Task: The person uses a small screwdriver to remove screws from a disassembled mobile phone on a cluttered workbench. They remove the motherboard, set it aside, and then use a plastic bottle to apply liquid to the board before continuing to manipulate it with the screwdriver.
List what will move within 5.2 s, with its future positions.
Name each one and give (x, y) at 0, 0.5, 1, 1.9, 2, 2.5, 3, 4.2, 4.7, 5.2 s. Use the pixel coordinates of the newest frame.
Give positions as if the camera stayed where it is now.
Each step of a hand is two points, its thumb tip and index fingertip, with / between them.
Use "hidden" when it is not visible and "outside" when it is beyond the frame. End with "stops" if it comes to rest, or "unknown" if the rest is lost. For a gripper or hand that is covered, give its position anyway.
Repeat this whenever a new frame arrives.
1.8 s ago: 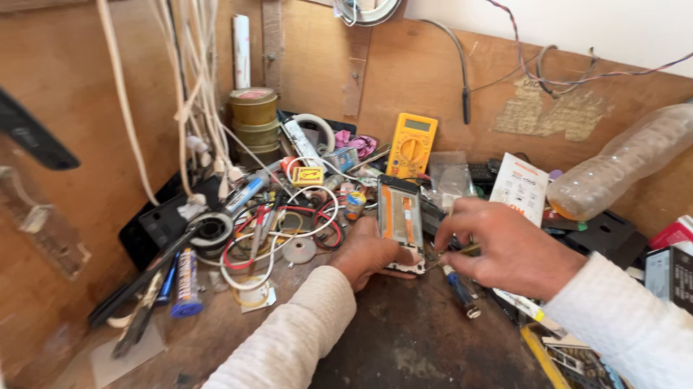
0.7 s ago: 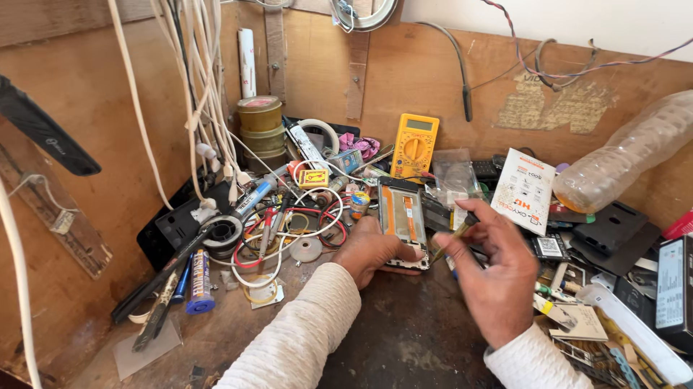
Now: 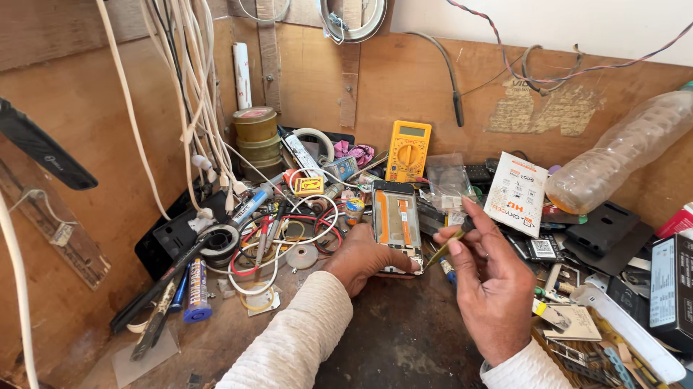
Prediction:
right hand: (451, 245)/(466, 204) (441, 244)/(460, 206) (451, 243)/(459, 200) (446, 246)/(462, 209) (449, 243)/(463, 205) (457, 244)/(471, 200) (448, 240)/(466, 203) (452, 248)/(487, 200) (432, 246)/(466, 203) (432, 251)/(465, 201)

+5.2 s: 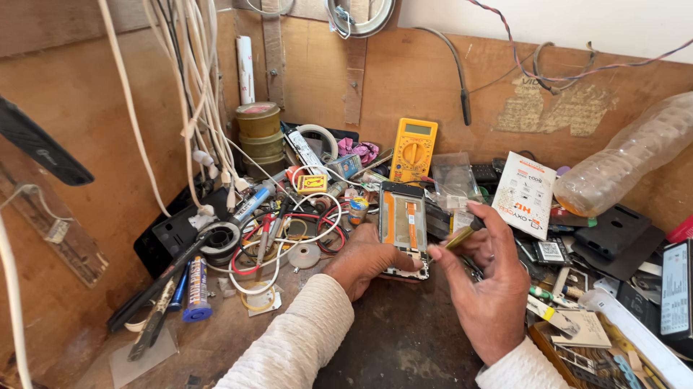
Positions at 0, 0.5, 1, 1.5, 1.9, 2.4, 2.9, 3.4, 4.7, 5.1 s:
small brass-colored screwdriver: (456, 239) (455, 239) (457, 239) (458, 238) (462, 240) (458, 239) (444, 238) (436, 238) stops
left hand: (416, 268)/(416, 237) (415, 269)/(412, 235) (413, 269)/(405, 234) (403, 265)/(406, 229) (402, 259)/(407, 227) (402, 249)/(406, 224) (403, 254)/(408, 231) (407, 250)/(405, 232) (404, 252)/(410, 229) (404, 250)/(404, 226)
right hand: (436, 252)/(471, 202) (449, 237)/(474, 195) (453, 244)/(479, 197) (446, 242)/(485, 190) (448, 247)/(489, 199) (441, 248)/(481, 199) (426, 253)/(459, 204) (418, 250)/(446, 205) (419, 250)/(440, 206) (422, 247)/(446, 205)

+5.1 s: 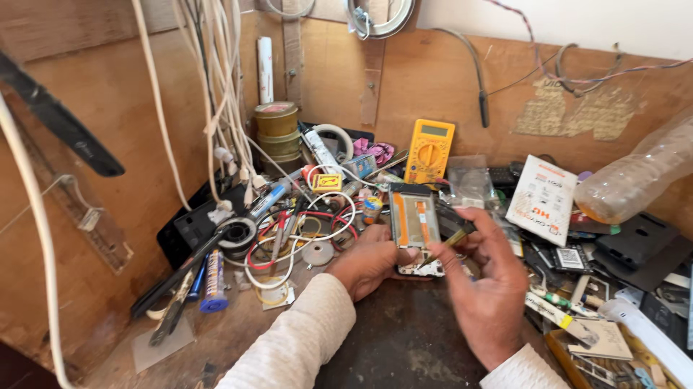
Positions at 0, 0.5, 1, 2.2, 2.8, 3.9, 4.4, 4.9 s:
small brass-colored screwdriver: (448, 242) (450, 241) (448, 241) (441, 241) (437, 245) (435, 239) (432, 238) (427, 237)
left hand: (417, 251)/(418, 228) (419, 252)/(426, 230) (417, 252)/(417, 227) (418, 252)/(423, 229) (416, 246)/(423, 230) (416, 247)/(429, 230) stops
right hand: (436, 249)/(462, 208) (449, 233)/(460, 211) (451, 236)/(462, 195) (445, 233)/(454, 196) (439, 234)/(453, 194) (434, 246)/(462, 198) (426, 247)/(452, 201) (410, 248)/(437, 201)

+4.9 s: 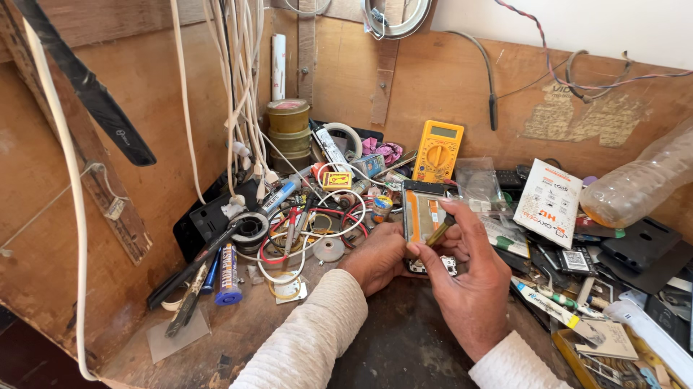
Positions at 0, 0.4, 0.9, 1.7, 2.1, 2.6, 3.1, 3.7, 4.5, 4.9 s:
small brass-colored screwdriver: (435, 237) (436, 237) (435, 235) (435, 235) (428, 232) (421, 235) (423, 234) (421, 230) (429, 233) (434, 232)
right hand: (418, 247)/(446, 201) (423, 251)/(447, 201) (416, 246)/(444, 200) (431, 241)/(448, 193) (429, 231)/(437, 191) (418, 225)/(429, 193) (423, 223)/(426, 187) (412, 235)/(424, 194) (431, 222)/(441, 184) (437, 234)/(453, 181)

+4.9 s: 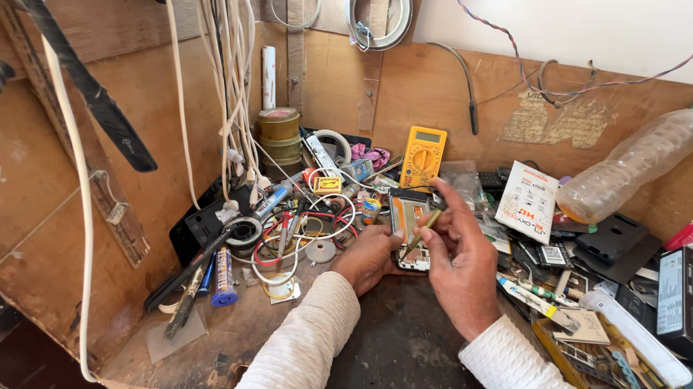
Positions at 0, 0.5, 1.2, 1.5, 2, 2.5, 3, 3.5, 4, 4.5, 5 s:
small brass-colored screwdriver: (421, 232) (482, 236) (425, 254) (418, 255) (416, 253) (415, 252) (437, 287) (444, 254) (440, 251) (468, 260) (479, 276)
larger silver metal shield plate: hidden hidden hidden hidden hidden hidden (425, 265) (421, 267) (424, 276) (434, 288) (434, 288)
right hand: (425, 234)/(438, 183) (491, 230)/(515, 190) (407, 272)/(413, 245) (406, 270)/(409, 248) (406, 270)/(412, 254) (400, 271)/(409, 260) (422, 310)/(429, 305) (426, 265)/(427, 257) (425, 263)/(426, 258) (442, 271)/(454, 268) (452, 286)/(470, 273)

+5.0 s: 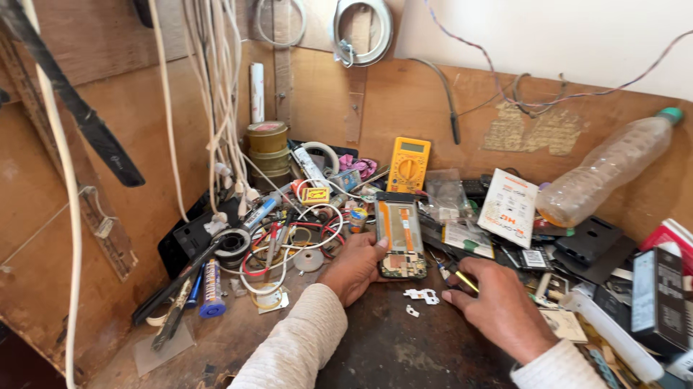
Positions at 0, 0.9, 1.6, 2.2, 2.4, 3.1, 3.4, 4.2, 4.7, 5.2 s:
disassembled mobile phone: (400, 236) (406, 234) (390, 291) (354, 285) (355, 288) (372, 282) (378, 274) stops
small brass-colored screwdriver: (467, 281) (465, 288) (464, 282) (423, 292) (422, 288) (451, 278) (458, 277) (453, 288) (467, 271) (451, 260)
left hand: (387, 237)/(399, 241) (406, 243)/(414, 244) (409, 273)/(405, 256) (359, 254)/(347, 251) (362, 257)/(351, 254) (397, 305)/(369, 249) (396, 300)/(367, 252) (396, 296)/(371, 251) (398, 297)/(377, 243) (402, 298)/(371, 256)
right hand: (441, 292)/(458, 279) (444, 254)/(444, 261) (430, 271)/(434, 281) (401, 300)/(420, 273) (407, 292)/(425, 276) (439, 281)/(460, 276) (431, 277)/(452, 268) (428, 287)/(452, 279) (451, 263)/(465, 269) (451, 247)/(457, 264)

